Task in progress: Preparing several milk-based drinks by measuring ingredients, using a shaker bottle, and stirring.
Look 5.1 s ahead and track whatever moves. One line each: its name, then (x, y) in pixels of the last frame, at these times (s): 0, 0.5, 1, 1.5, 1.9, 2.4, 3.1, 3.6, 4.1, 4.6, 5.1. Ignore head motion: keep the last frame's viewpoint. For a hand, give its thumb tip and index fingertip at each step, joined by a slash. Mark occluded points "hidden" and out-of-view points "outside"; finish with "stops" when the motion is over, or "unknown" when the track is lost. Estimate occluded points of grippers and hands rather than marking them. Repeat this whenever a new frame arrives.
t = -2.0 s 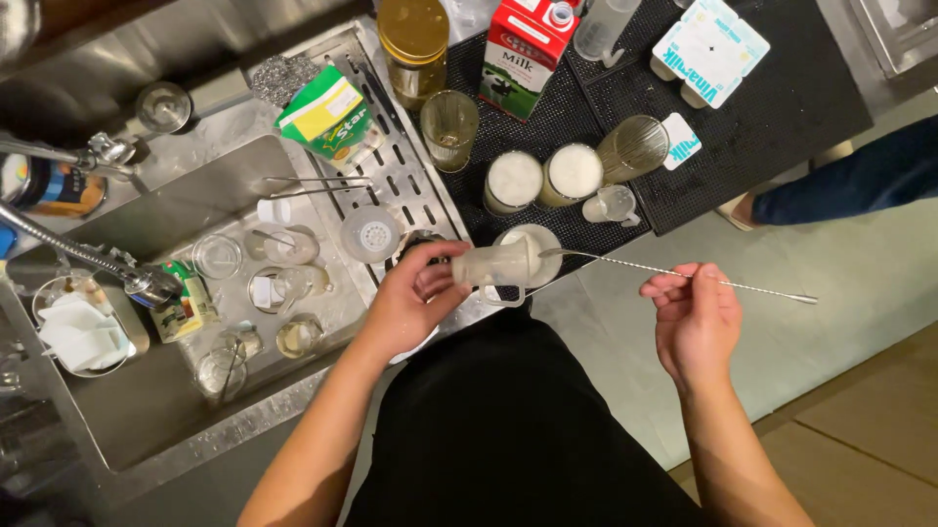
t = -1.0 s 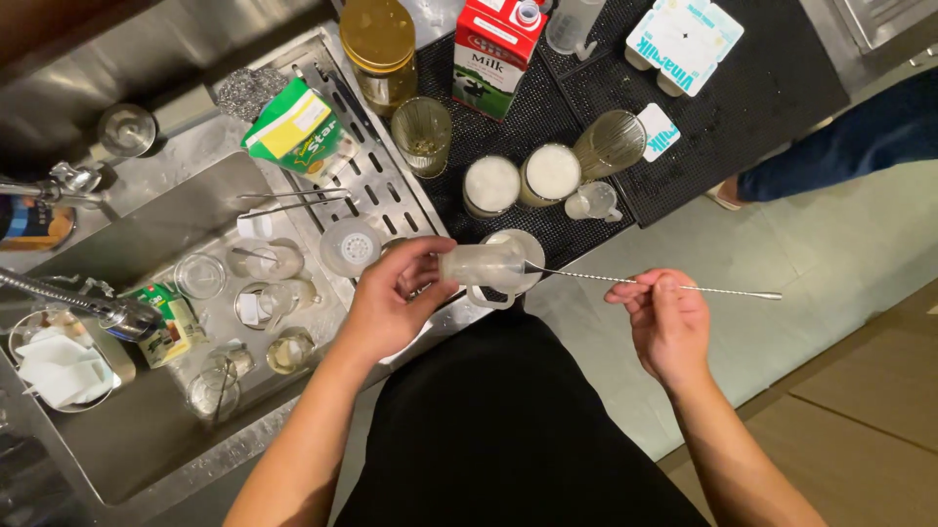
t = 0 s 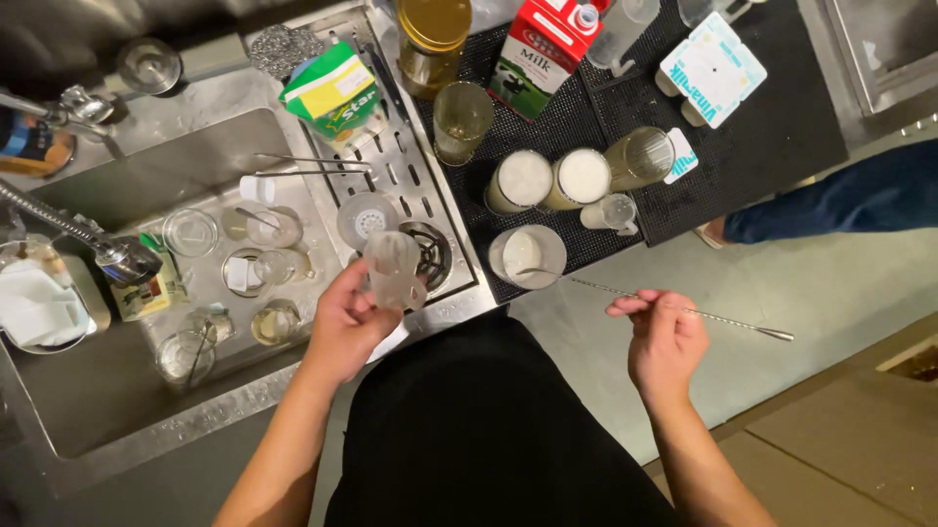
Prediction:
small clear measuring cup: (393, 269) (241, 350) (198, 415) (256, 294) (421, 290) (393, 185) (402, 194) stops
long twisted bar spoon: (652, 302) (401, 210) (363, 144) (353, 151) (337, 170) stops
translucent shaker cup: (526, 256) (526, 256) (526, 256) (526, 256) (526, 256) (526, 256) (515, 263) (682, 189) (847, 115) (894, 52) (924, 17)
metal ice scoop: hidden hidden hidden hidden hidden hidden hidden (921, 5) (799, 27) (818, 19) (838, 11)
left hand: (398, 315)/(389, 257) (258, 379)/(219, 350) (206, 444)/(167, 425) (242, 338)/(202, 298) (389, 320)/(376, 267) (325, 325)/(281, 297) (542, 314)/(512, 264) unknown
right hand: (669, 298)/(647, 295) (396, 199)/(374, 216) (363, 124)/(344, 131) (343, 133)/(339, 156) (373, 307)/(414, 247) (379, 201)/(408, 150) (805, 215)/(785, 175) (920, 76)/(914, 68) (804, 29)/(803, 22) outside (822, 10)/(809, 15)

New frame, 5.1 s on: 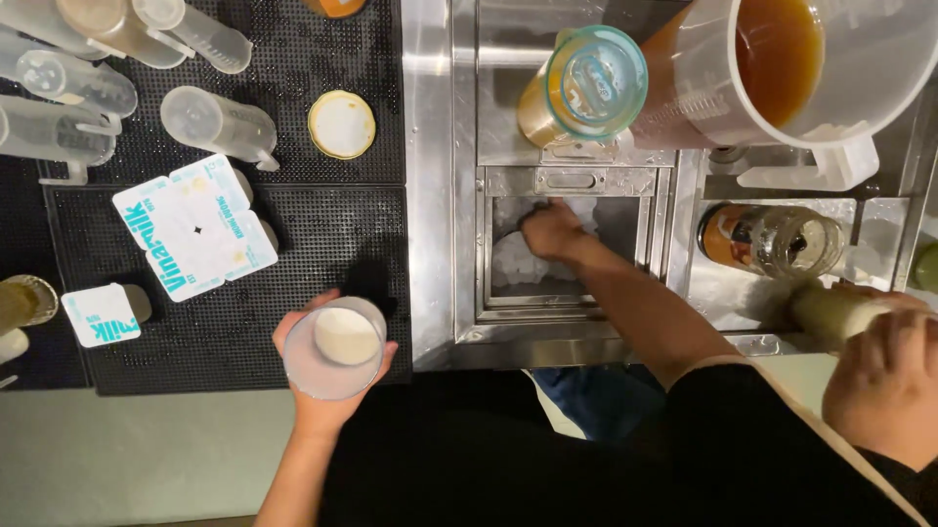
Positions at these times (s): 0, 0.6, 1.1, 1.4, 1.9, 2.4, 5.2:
translucent shaker cup: (337, 347) (412, 315) (436, 312) (355, 375) outside outside hidden
metal ice scoop: (525, 242) (548, 261) (488, 314) (595, 281) hidden hidden hidden
left hand: (394, 351)/(313, 314) (406, 330)/(384, 270) (439, 323)/(418, 254) (394, 367)/(351, 292) outside outside unknown
right hand: (530, 226)/(528, 221) (574, 244)/(571, 236) (553, 306)/(571, 303) (628, 283)/(655, 279) (154, 438)/(164, 397) outside outside

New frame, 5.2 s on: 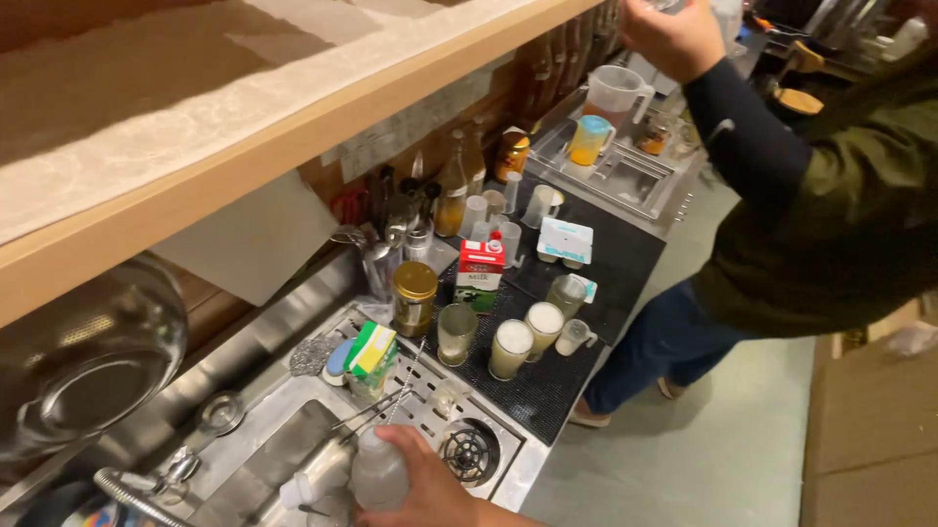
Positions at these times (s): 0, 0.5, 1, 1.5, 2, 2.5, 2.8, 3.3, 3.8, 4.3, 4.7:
translucent shaker cup: (378, 498) (391, 520) outside (460, 428) (392, 451) (385, 473) outside outside outside outside outside
shaker strainer lid: (378, 460) (386, 479) (431, 488) (506, 346) (443, 363) (427, 378) (385, 486) outside outside outside outside
small translucent shaker cap: (375, 441) (381, 461) (429, 467) (525, 322) (460, 340) (445, 347) (394, 447) (358, 526) outside outside (398, 476)
right hand: (372, 518)/(383, 431) outside/(395, 448) outside/(436, 438) (457, 437)/(465, 360) (390, 470)/(401, 380) (383, 472)/(393, 394) outside/(353, 460) outside/(333, 512) outside outside outside/(483, 488)

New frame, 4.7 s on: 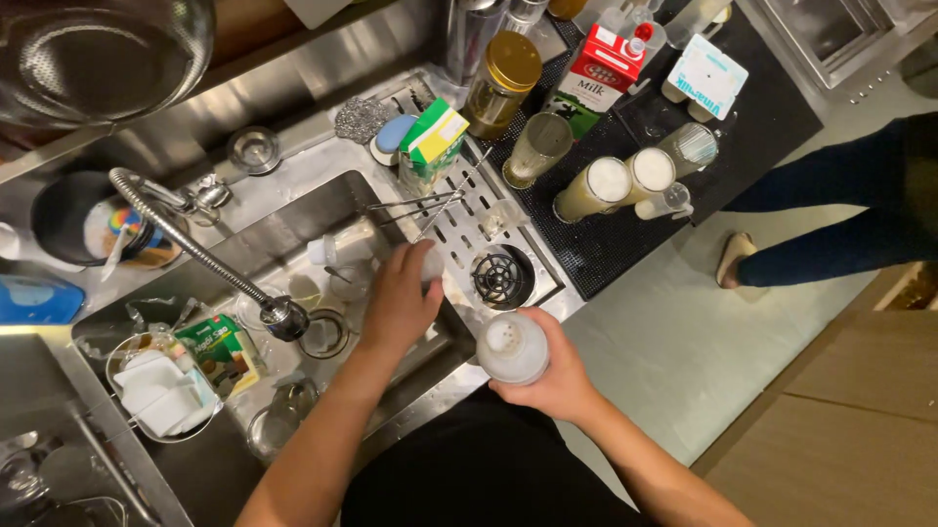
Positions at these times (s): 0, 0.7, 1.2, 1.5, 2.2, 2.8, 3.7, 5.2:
translucent shaker cup: (514, 356) (530, 360) (347, 381) (311, 416) (320, 423) (320, 419) outside (385, 406)
shaker strainer lid: (510, 344) (529, 349) (340, 375) (301, 413) (311, 420) (315, 413) outside (427, 394)
small translucent shaker cap: (431, 263) (469, 261) (461, 252) stops
left hand: (438, 279)/(431, 246) (467, 295)/(468, 255) (395, 395)/(361, 361) (356, 426)/(322, 401) (363, 432)/(329, 407) (366, 428)/(327, 402) (301, 526)/outside (406, 441)/(397, 371)
right hand: (495, 388)/(520, 310) (505, 391)/(540, 318) (434, 326)/(430, 295) (480, 247)/(486, 260) (468, 243)/(480, 255) (473, 245)/(484, 255) (216, 415)/(226, 407) (427, 452)/(390, 383)

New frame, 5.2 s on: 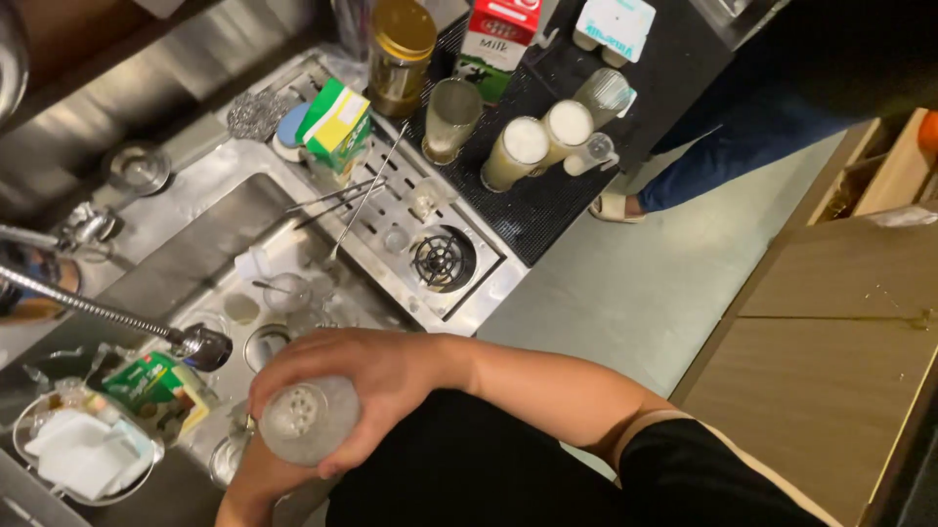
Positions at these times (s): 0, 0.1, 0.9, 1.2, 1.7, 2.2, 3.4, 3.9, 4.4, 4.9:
translucent shaker cup: (312, 422) (305, 408) (319, 411) (313, 416) (305, 395) (525, 228) (653, 55) (662, 51) (647, 59) (647, 55)
shaker strainer lid: (303, 416) (307, 398) (401, 247) (401, 234) (406, 227) (429, 196) stops
left hand: (342, 451)/(320, 382) (342, 437)/(323, 375) (363, 427)/(309, 389) (359, 430)/(302, 389) (362, 402)/(306, 370) (528, 263)/(481, 197) (401, 329)/(384, 329) (421, 315)/(400, 311) (409, 329)/(389, 325) (408, 324)/(393, 322)
right hand: (329, 472)/(267, 411) (326, 458)/(272, 388) (400, 265)/(395, 230) (371, 245)/(372, 226) (372, 261)/(358, 238) (536, 268)/(516, 185) (666, 95)/(664, 20) (675, 91)/(668, 19) (664, 95)/(657, 24) (662, 88)/(658, 18)

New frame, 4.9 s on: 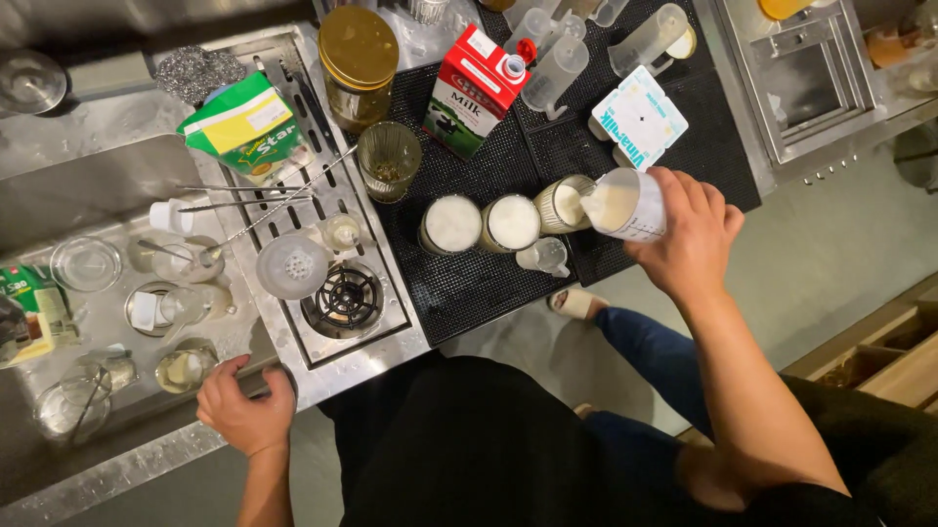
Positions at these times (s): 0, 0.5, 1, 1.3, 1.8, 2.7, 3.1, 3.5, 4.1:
translucent shaker cup: (629, 205) (630, 204) (631, 203) (629, 203) (632, 200) (684, 184) (662, 157) (561, 119) (538, 130)
left hand: (264, 370)/(247, 363) (267, 370)/(250, 363) (268, 370)/(252, 363) (267, 370)/(253, 362) (267, 370)/(251, 363) (268, 372)/(254, 365) (262, 378)/(249, 368) (251, 374)/(237, 373) (219, 236)/(211, 231)
right hand: (633, 246)/(653, 173) (635, 244)/(653, 173) (635, 238)/(650, 171) (632, 235)/(648, 170) (641, 235)/(650, 166) (674, 210)/(643, 164) (633, 205)/(665, 122) (554, 163)/(551, 102) (583, 154)/(587, 79)

